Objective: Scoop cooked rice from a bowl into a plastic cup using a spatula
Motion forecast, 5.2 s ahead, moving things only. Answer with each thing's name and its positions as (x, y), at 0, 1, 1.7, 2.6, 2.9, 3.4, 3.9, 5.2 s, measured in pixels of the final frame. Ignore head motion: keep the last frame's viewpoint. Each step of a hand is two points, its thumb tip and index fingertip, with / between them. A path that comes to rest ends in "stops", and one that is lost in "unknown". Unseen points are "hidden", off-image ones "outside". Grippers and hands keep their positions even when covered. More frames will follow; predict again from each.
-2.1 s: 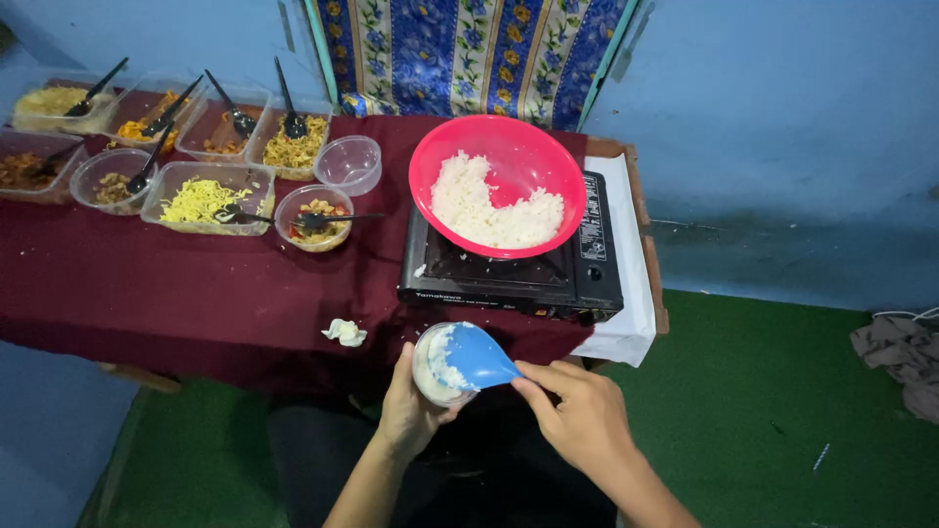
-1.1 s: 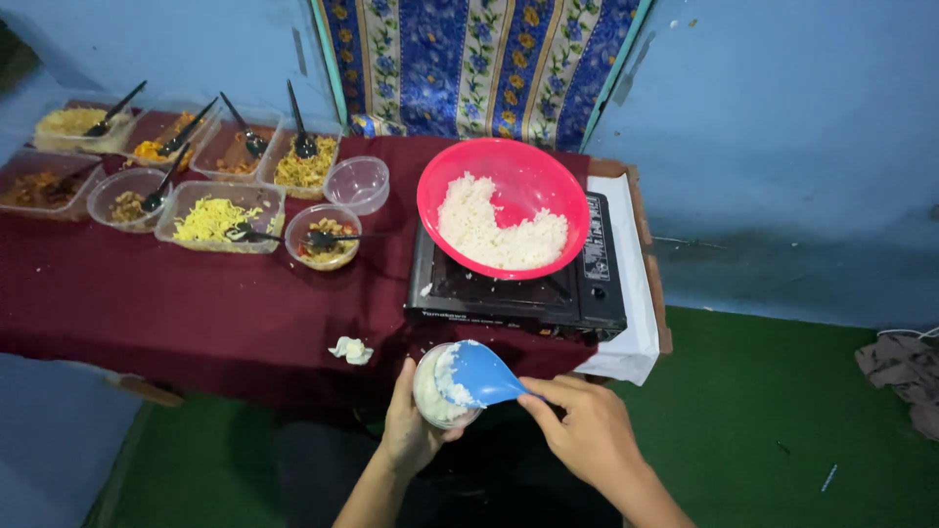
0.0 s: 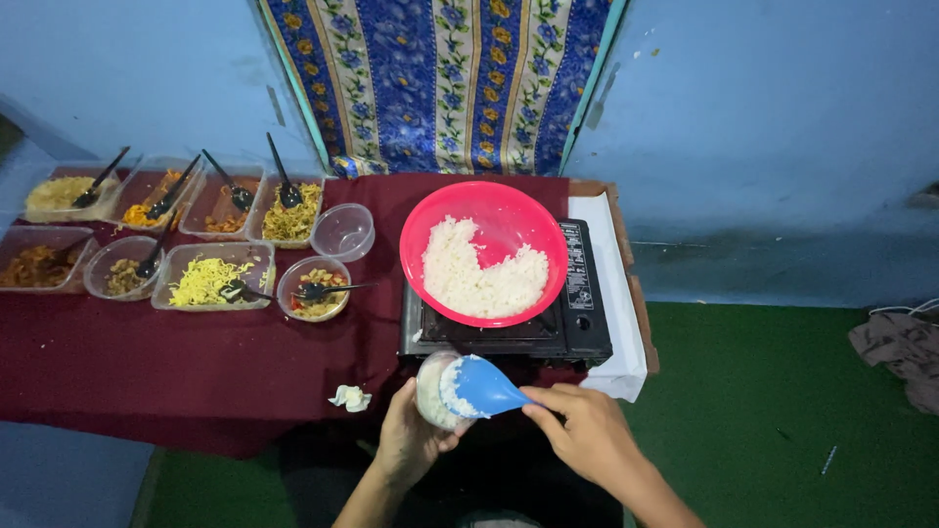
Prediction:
clear plastic cup of rice: (445, 390) (426, 372) (432, 389) (453, 389) (453, 387) (446, 386) (447, 379) (450, 386)
blue plastic rice spatula: (493, 390) (487, 359) (461, 386) (488, 390) (487, 381) (480, 378) (479, 384) (466, 391)
left hand: (414, 379)/(457, 367) (392, 344)/(450, 354) (394, 354)/(436, 384) (422, 358)/(473, 371) (421, 354)/(471, 374) (414, 355)/(458, 377) (416, 360)/(458, 363) (417, 360)/(458, 373)
right hand: (529, 407)/(517, 390) (526, 387)/(519, 371) (500, 405)/(492, 395) (523, 412)/(517, 390) (523, 406)/(518, 380) (516, 402)/(510, 378) (516, 402)/(504, 383) (503, 408)/(494, 395)

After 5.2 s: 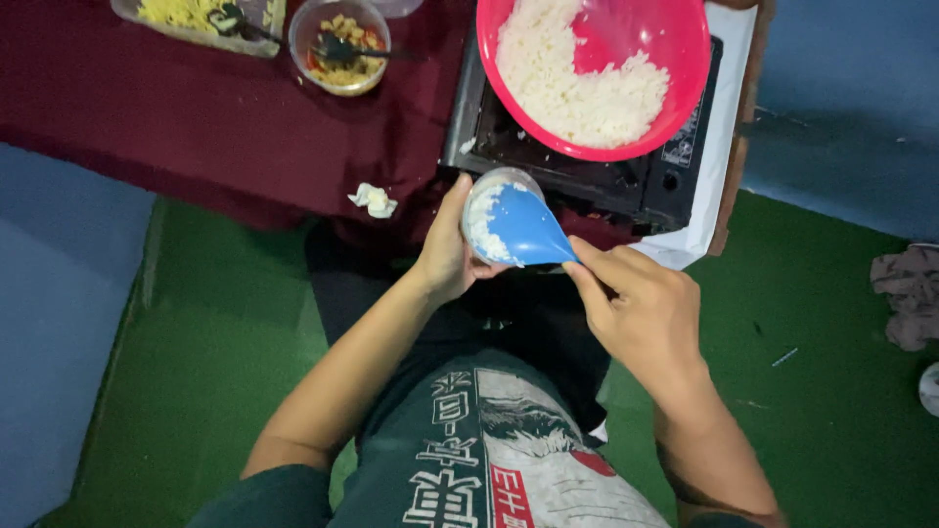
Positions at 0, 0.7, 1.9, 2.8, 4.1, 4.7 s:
blue plastic rice spatula: (533, 230) (544, 229) (549, 212) (535, 218) (545, 222) (544, 225)
left hand: (468, 176)/(510, 204) (471, 177)/(514, 199) (466, 164)/(526, 202) (461, 167)/(517, 188) (473, 160)/(534, 191) (470, 165)/(537, 195)
right hand: (572, 262)/(567, 244) (580, 263)/(573, 241) (586, 246)/(581, 219) (571, 250)/(563, 227) (584, 255)/(578, 228) (583, 254)/(577, 230)

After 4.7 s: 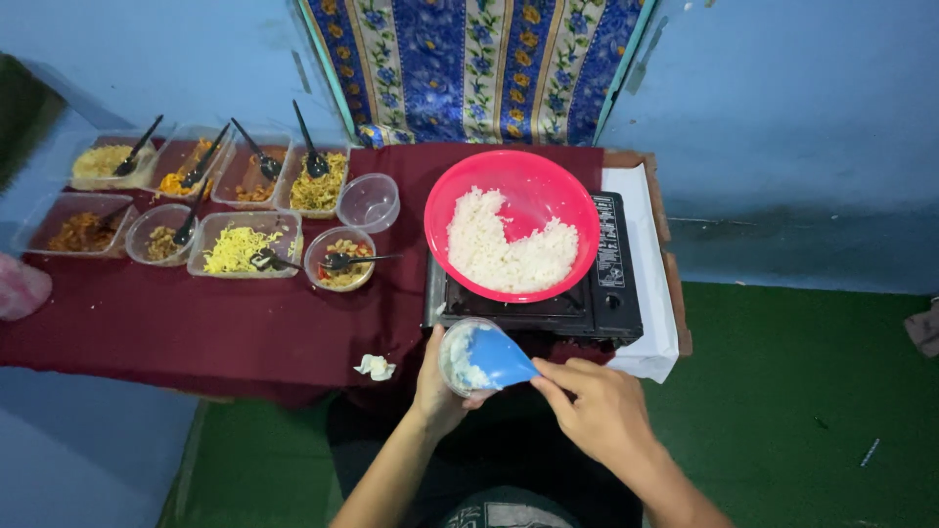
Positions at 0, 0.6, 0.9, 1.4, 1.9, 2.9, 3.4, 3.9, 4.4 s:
left hand: (439, 325)/(499, 337) (439, 325)/(492, 347) (437, 331)/(492, 346) (432, 333)/(493, 353) (431, 325)/(490, 347) (422, 320)/(475, 338) (430, 331)/(479, 349) (429, 336)/(471, 331) (444, 337)/(480, 334)

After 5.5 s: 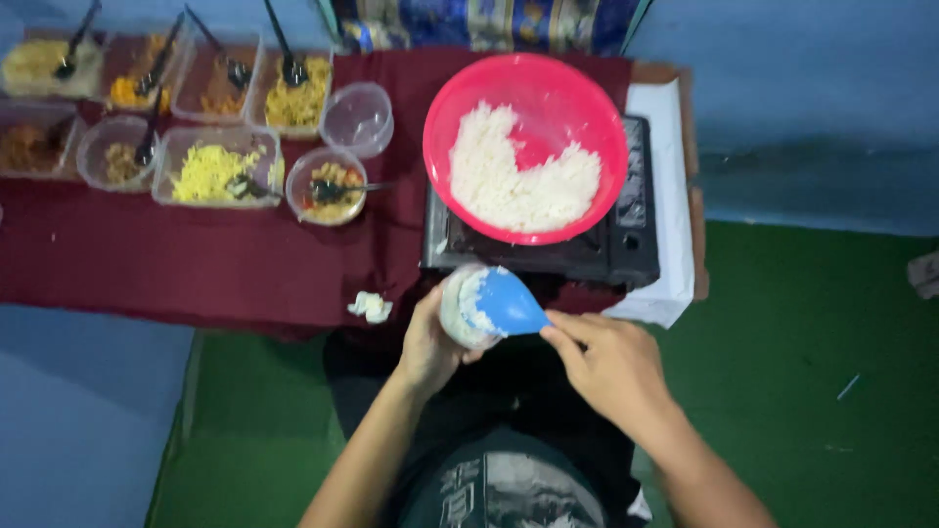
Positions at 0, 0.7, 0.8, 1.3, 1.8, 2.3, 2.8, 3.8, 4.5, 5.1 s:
clear plastic cup of rice: (471, 307) (475, 303) (476, 301) (482, 292) (485, 273) (476, 293) (429, 245) (445, 231) (431, 217) (424, 214)
blue plastic rice spatula: (514, 307) (516, 302) (519, 298) (518, 300) (517, 286) (542, 250) (530, 97) (552, 144) (542, 131) (541, 135)
left hand: (437, 278)/(479, 276) (441, 277)/(489, 269) (438, 275)/(490, 277) (444, 270)/(492, 263) (443, 247)/(490, 240) (435, 263)/(476, 256) (400, 244)/(436, 221) (421, 224)/(442, 205) (411, 208)/(427, 189) (398, 206)/(416, 185)
right hand: (546, 330)/(541, 316) (554, 327)/(546, 310) (555, 324)/(550, 303) (557, 326)/(543, 305) (558, 314)/(550, 297) (585, 279)/(579, 262) (598, 134)/(569, 105) (583, 154)/(580, 159) (575, 150)/(564, 140) (569, 150)/(561, 144)

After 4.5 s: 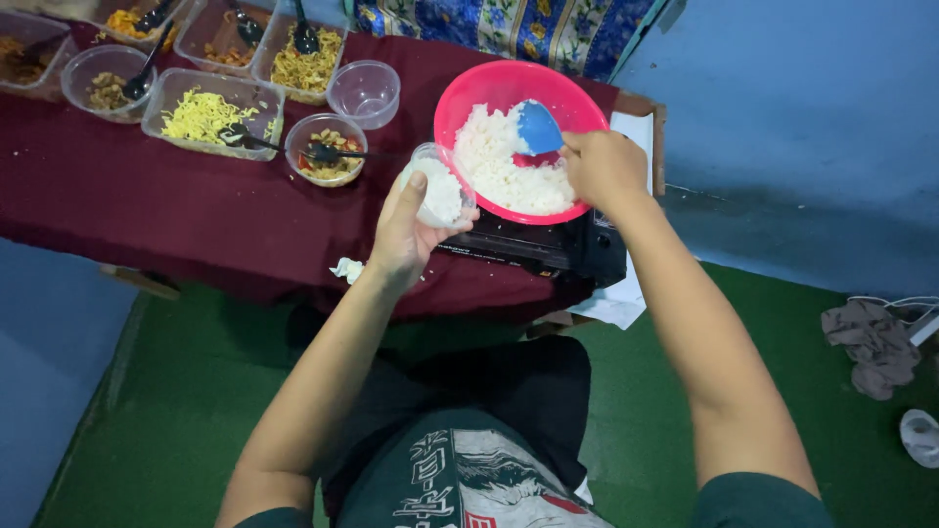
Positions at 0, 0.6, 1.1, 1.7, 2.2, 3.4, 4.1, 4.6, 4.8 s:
clear plastic cup of rice: (436, 186) (429, 183) (424, 175) (425, 178) (424, 177) (419, 176) (411, 231) (412, 266) (414, 273)
blue plastic rice spatula: (541, 131) (541, 134) (525, 137) (512, 145) (527, 122) (490, 150) (432, 216) (454, 265) (461, 253)
left hand: (420, 173)/(435, 161) (408, 170)/(424, 156) (403, 160)/(419, 147) (402, 163)/(420, 150) (398, 162)/(417, 151) (393, 156)/(417, 149) (350, 209)/(433, 219) (362, 239)/(437, 236) (366, 245)/(444, 250)
right hand: (569, 152)/(560, 142) (564, 151)/(557, 145) (549, 152)/(537, 156) (536, 157)/(527, 161) (557, 139)/(551, 138) (520, 166)/(515, 162) (488, 247)/(466, 235) (510, 284)/(489, 273) (514, 273)/(495, 263)

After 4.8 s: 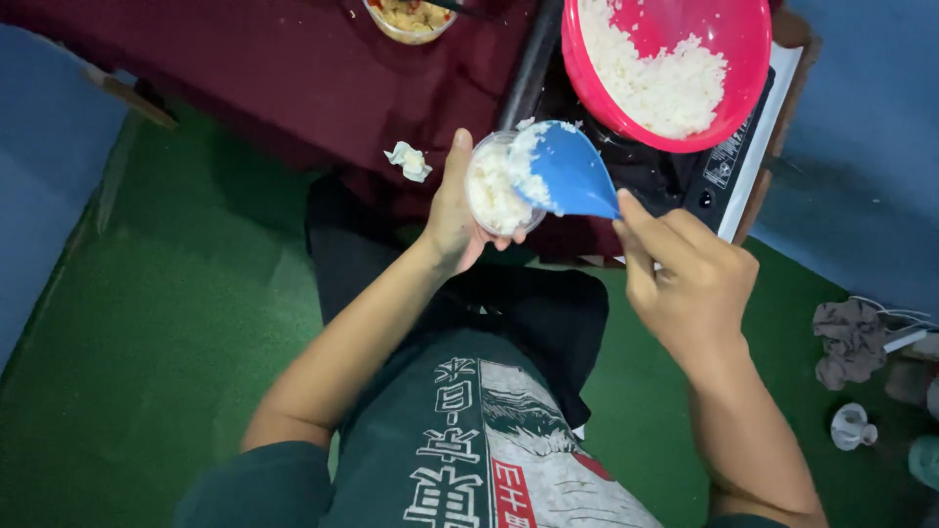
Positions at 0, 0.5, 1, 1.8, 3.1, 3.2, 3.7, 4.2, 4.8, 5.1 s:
clear plastic cup of rice: (506, 183) (521, 196) (528, 196) (542, 201) (539, 201) (537, 201) (535, 197) (542, 196) (546, 200) (544, 206)
blue plastic rice spatula: (575, 175) (593, 175) (589, 203) (597, 219) (594, 227) (596, 225) (601, 215) (619, 207) (612, 202) (603, 205)
left hand: (462, 133)/(546, 162) (489, 143)/(556, 175) (507, 145)/(557, 179) (513, 143)/(556, 204) (518, 157)/(574, 182) (520, 164)/(572, 182) (512, 164)/(548, 182) (522, 154)/(555, 189) (522, 142)/(571, 183) (528, 147)/(574, 184)
right hand: (631, 216)/(620, 200) (647, 220)/(637, 203) (647, 243)/(631, 221) (636, 262)/(619, 239) (629, 265)/(618, 233) (638, 264)/(625, 232) (636, 257)/(637, 222) (651, 251)/(648, 226) (656, 244)/(652, 225) (646, 248)/(643, 227)

